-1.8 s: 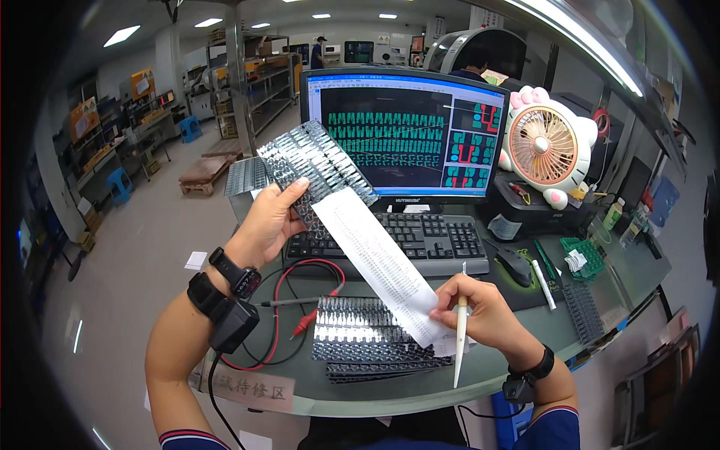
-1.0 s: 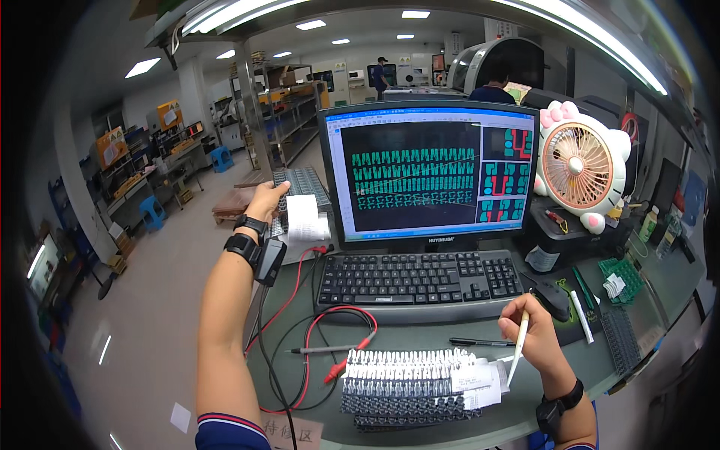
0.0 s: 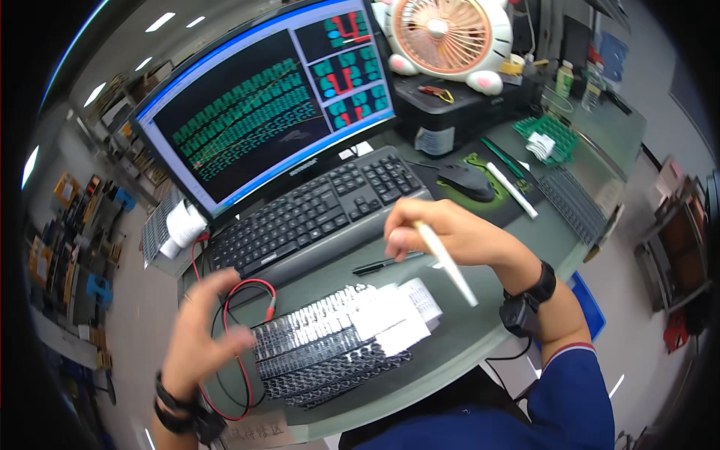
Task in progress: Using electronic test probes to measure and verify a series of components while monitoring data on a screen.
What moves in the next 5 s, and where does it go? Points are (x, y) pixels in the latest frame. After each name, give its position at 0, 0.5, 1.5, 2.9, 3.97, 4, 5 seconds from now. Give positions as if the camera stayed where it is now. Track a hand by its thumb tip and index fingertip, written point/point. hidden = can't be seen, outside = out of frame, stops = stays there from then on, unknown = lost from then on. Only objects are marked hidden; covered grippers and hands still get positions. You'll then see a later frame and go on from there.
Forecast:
white pen-shaped craft knife: (443, 259) (454, 296) (494, 236) (414, 326) (428, 296) (425, 290) (427, 297)
black circuit panel with paper slip: hidden hidden (376, 314) (204, 270) (164, 229) stops
stack of black circuit panels: (326, 346) (341, 349) (303, 349) (326, 361) (326, 361) (326, 361) (354, 344)
left hand: (255, 337)/(230, 280) (319, 404)/(294, 311) (299, 413)/(243, 302) (182, 305)/(203, 284) (140, 204)/(127, 197) (138, 201)/(124, 193) (324, 406)/(325, 320)
right hand: (394, 240)/(395, 239) (434, 304)/(427, 285) (434, 256)/(434, 239) (372, 338)/(374, 318) (380, 281)/(388, 269) (378, 274)/(387, 262) (411, 302)/(406, 291)

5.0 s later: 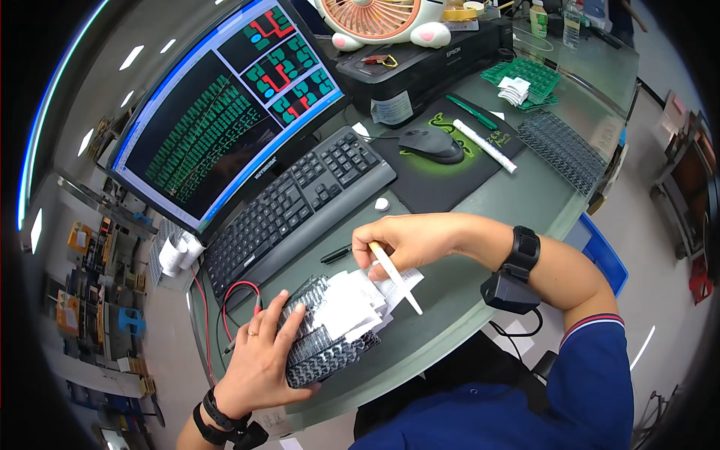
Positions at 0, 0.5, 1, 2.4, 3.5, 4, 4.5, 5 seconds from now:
white pen-shaped craft knife: (394, 274) (373, 255) (438, 59) (418, 178) (406, 181) (406, 262) (430, 228) (325, 213)
black circuit panel with paper slip: hidden hidden (372, 277) (399, 262) (400, 262) (384, 274) (403, 244) (291, 180)
stack of black circuit panels: (328, 328) (314, 341) (327, 343) (323, 348) (323, 348) (323, 348) (336, 338) (324, 348)
left hand: (311, 391)/(296, 308) (303, 399)/(259, 319) (321, 393)/(298, 316) (381, 246)/(381, 244) (374, 280)/(350, 240) (331, 414)/(315, 322) (329, 391)/(332, 328) (289, 278)/(300, 242)
right hand: (375, 282)/(372, 270) (331, 282)/(327, 266) (329, 92)/(329, 79) (390, 192)/(388, 177) (391, 191)/(387, 165) (432, 286)/(383, 257) (452, 245)/(403, 222) (315, 252)/(285, 159)

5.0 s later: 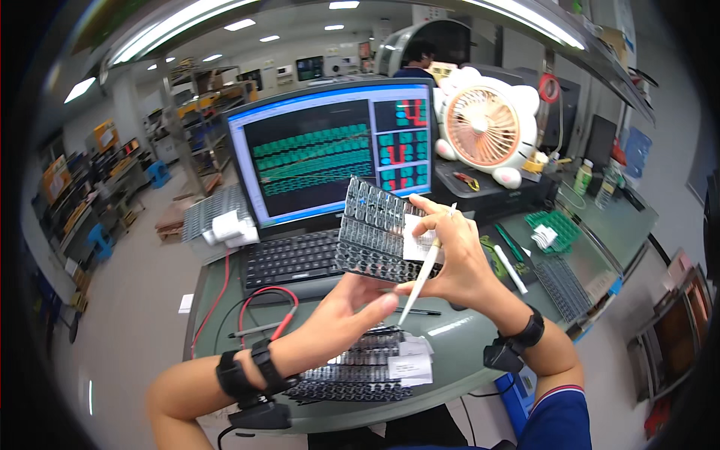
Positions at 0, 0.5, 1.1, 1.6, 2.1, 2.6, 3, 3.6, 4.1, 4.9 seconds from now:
white pen-shaped craft knife: (426, 268) (427, 267) (428, 278) (405, 325) (361, 366) (393, 357) (421, 349) (423, 342) (415, 300) (419, 296)
black circuit panel with paper slip: (389, 234) (207, 205) (213, 216) stops
stack of black circuit panels: (354, 366) (354, 366) (354, 366) (354, 366) (347, 394) (344, 421) (343, 389) (330, 349) (332, 356) (328, 343)
left hand: (391, 297)/(393, 279) (183, 219)/(192, 222) (198, 194)/(192, 191) (251, 405)/(264, 407) (290, 435)/(312, 440) (307, 442)/(318, 427) (301, 402)/(312, 389) (311, 400)/(300, 348) (319, 401)/(281, 333) (315, 382)/(269, 319)
right hand: (401, 290)/(420, 223) (402, 270)/(421, 229) (411, 275)/(426, 243) (372, 320)/(374, 309) (342, 381)/(327, 357) (372, 376)/(370, 345) (394, 370)/(390, 337) (397, 352)/(393, 311) (382, 282)/(374, 264) (390, 280)/(384, 262)

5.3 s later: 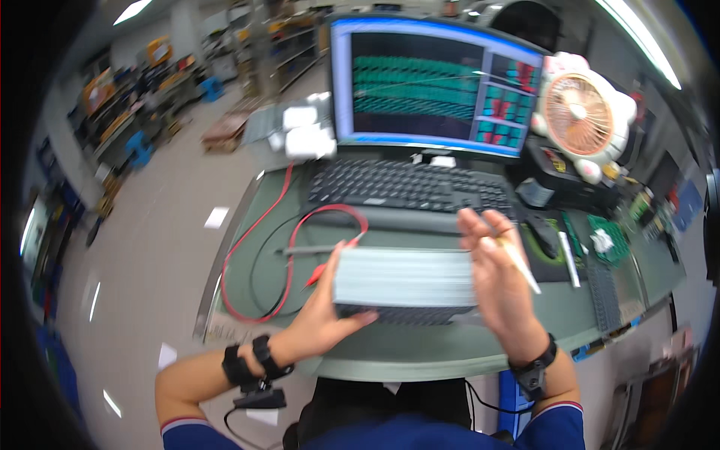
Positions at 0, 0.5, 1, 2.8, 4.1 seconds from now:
white pen-shaped craft knife: (516, 261) (484, 305) (503, 229) (516, 296) (498, 274)
stack of black circuit panels: (405, 285) (418, 274) (430, 273) (407, 288) (407, 288)
red test probe: (319, 272) (319, 272) (319, 272) (223, 229) (333, 206)
grey test probe: (308, 250) (308, 250) (308, 250) (233, 250) (339, 196)
left hand: (373, 321)/(343, 242) (379, 315)/(359, 243) (393, 262)/(397, 265) (231, 223)/(239, 207) (363, 201)/(373, 171)
right hand: (487, 243)/(487, 212) (456, 314)/(460, 252) (468, 240)/(464, 234) (482, 287)/(485, 256) (465, 276)/(466, 218)

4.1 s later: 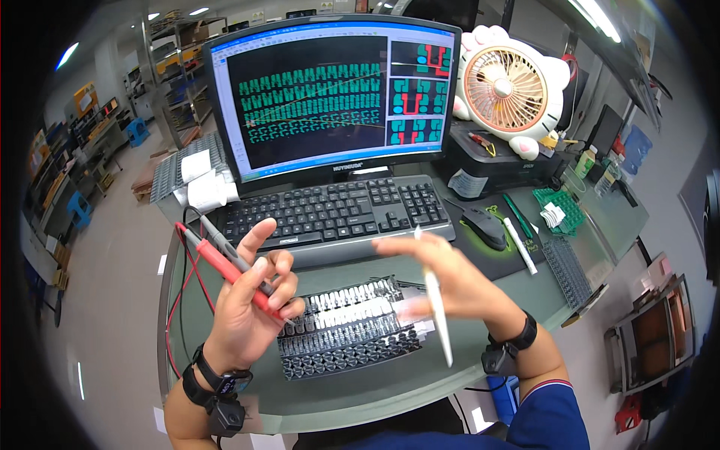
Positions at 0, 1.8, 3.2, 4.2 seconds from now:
white pen-shaped craft knife: (435, 304) (402, 250) (456, 229) (439, 199)
red test probe: (234, 276) hidden (263, 302) (264, 309)
grey test probe: (238, 261) hidden (269, 284) (268, 297)
right hand: (397, 314)/(386, 248) (393, 226)/(400, 222) (432, 197)/(426, 193) (424, 180)/(426, 182)

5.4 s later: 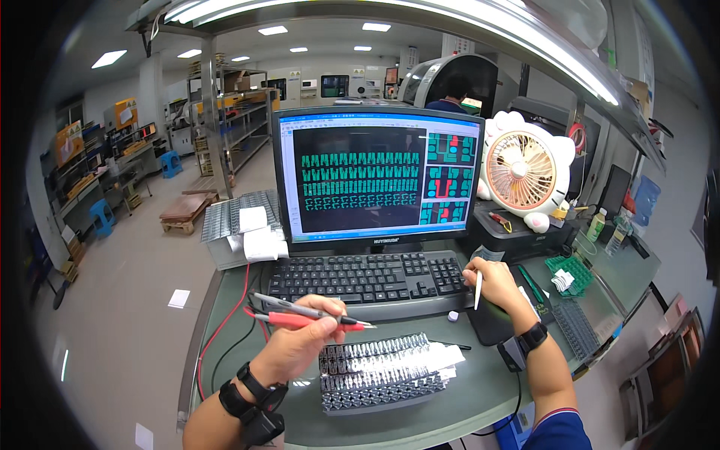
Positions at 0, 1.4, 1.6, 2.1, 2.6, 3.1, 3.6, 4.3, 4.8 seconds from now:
white pen-shaped craft knife: (478, 287) (436, 378) (441, 383) (476, 328) (494, 314) (512, 300) (506, 315) (484, 350) (475, 361)
red test probe: (309, 323) (328, 348) (355, 373) (349, 361) (326, 340) (207, 309) (317, 342) (336, 364) (341, 370)
grey test probe: (306, 312) (335, 335) (369, 365) (432, 330) (454, 325) (473, 309) (472, 333) (465, 344) (466, 359)
left hand: (331, 323)/(335, 311) (359, 339)/(367, 372) (391, 379)/(381, 407) (388, 362)/(392, 374) (359, 354)/(366, 332) (212, 285)/(240, 298) (346, 345)/(339, 331) (367, 371)/(358, 352) (370, 380)/(365, 358)
right hand: (466, 273)/(470, 274) (405, 398)/(395, 354) (385, 382)/(376, 363) (430, 329)/(425, 326) (452, 314)/(442, 315) (479, 291)/(467, 298) (473, 312)/(470, 318) (448, 351)/(457, 347) (438, 374)/(451, 360)

